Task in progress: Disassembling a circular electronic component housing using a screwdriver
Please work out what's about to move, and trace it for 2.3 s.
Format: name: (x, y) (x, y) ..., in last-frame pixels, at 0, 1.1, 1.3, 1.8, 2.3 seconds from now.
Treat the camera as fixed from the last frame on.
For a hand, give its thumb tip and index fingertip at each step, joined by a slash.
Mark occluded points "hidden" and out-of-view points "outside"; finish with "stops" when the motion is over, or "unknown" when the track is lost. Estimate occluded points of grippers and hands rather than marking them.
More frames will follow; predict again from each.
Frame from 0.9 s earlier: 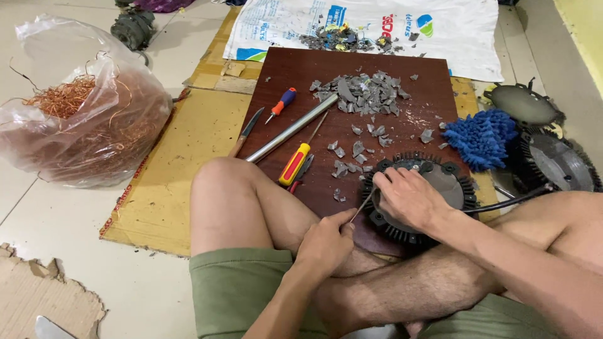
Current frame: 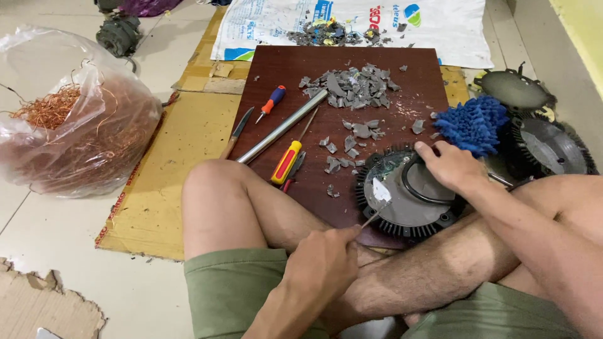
thin metal-shaft screwdriver: (368, 221) (390, 215) (394, 203) (391, 197) (371, 220)
left hand: (346, 251)/(360, 232) (379, 253)/(387, 231) (381, 244)/(389, 223) (377, 216)/(381, 211) (358, 235)/(369, 220)
right hand: (415, 141)/(431, 138) (417, 141)/(423, 146) (419, 143)/(424, 151) (429, 144)/(433, 153) (391, 222)/(382, 200)

